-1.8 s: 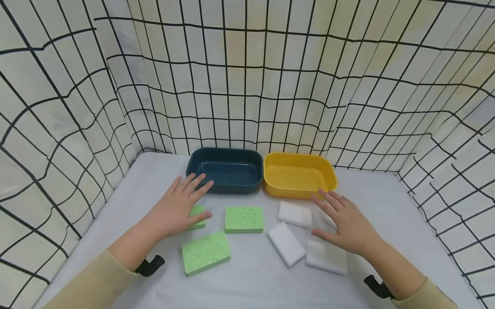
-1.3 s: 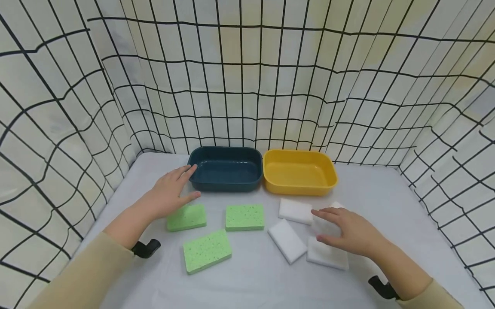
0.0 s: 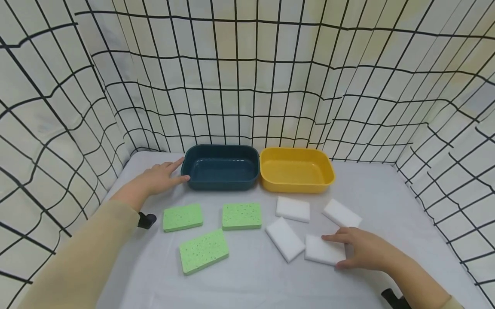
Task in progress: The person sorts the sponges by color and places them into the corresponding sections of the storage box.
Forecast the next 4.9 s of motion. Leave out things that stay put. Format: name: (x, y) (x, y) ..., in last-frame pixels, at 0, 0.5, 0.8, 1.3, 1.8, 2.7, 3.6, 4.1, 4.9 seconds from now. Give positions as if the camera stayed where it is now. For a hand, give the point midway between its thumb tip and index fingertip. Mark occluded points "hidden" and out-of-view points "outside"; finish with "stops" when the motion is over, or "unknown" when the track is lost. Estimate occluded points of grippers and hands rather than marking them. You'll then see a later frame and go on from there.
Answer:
white rectangular sponge: (325, 250) (325, 241) (322, 228) (331, 226) (321, 213) (266, 176) (214, 167) (208, 170) (211, 171)
right hand: (318, 253) (320, 243) (318, 231) (326, 227) (316, 215) (262, 181) (210, 168) (205, 174) (208, 166)

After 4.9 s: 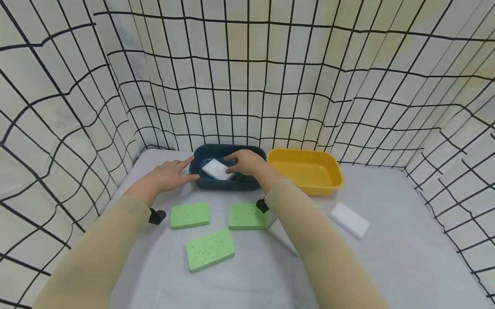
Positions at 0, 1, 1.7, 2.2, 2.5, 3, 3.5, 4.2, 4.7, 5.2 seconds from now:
white rectangular sponge: (282, 236) (282, 236) (282, 236) (291, 235) (291, 235) (295, 232) (294, 210) (269, 179) (248, 164) (247, 161)
right hand: (216, 166) (267, 190) (286, 232) (282, 242) (283, 242) (290, 238) (290, 217) (268, 187) (246, 169) (243, 166)

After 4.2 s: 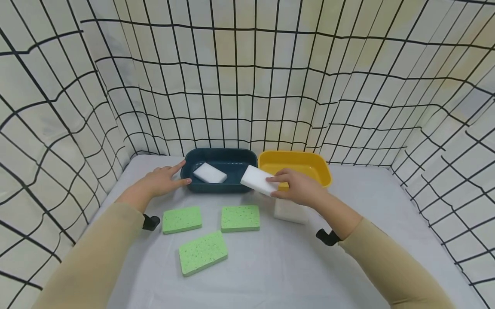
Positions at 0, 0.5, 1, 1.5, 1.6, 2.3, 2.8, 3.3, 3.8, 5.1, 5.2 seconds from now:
white rectangular sponge: (259, 180) (239, 166) (238, 163) (237, 170) (235, 171) (234, 176) stops
right hand: (259, 188) (237, 171) (234, 169) (235, 173) (234, 174) (230, 173) (231, 171) (252, 180) (287, 195) (332, 224) (332, 225)

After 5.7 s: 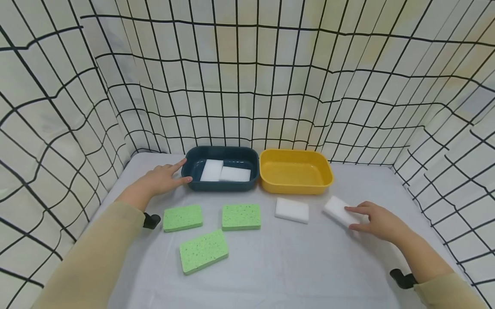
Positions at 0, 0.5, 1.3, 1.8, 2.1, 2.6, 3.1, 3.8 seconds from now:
white rectangular sponge: (341, 213) (344, 202) (302, 175) (260, 163) (243, 160) (236, 163) stops
right hand: (336, 219) (337, 209) (297, 182) (257, 169) (241, 166) (234, 168) stops

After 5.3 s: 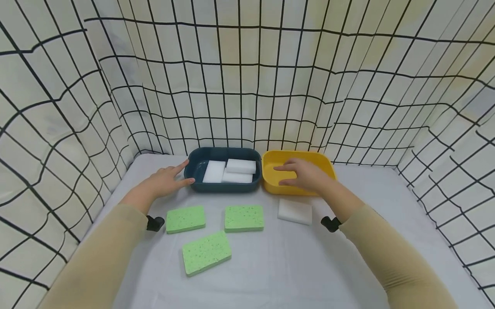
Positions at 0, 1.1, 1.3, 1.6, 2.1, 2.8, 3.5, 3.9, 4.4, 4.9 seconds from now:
white rectangular sponge: (295, 211) (295, 211) (295, 211) (296, 211) (296, 208) (288, 194) (261, 177) (243, 173) (234, 174) (233, 176)
right hand: (267, 177) (292, 210) (292, 214) (291, 216) (293, 212) (285, 198) (260, 181) (243, 175) (232, 176) (230, 178)

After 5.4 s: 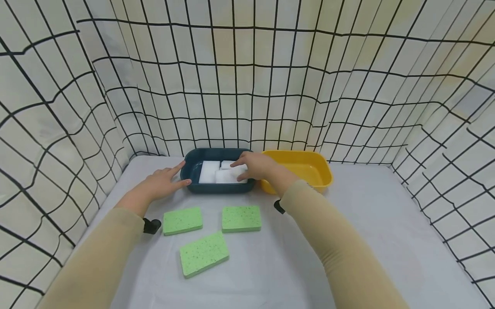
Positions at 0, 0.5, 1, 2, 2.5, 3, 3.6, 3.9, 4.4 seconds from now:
right hand: (225, 174) (234, 172) (269, 170) (318, 172) (313, 173) stops

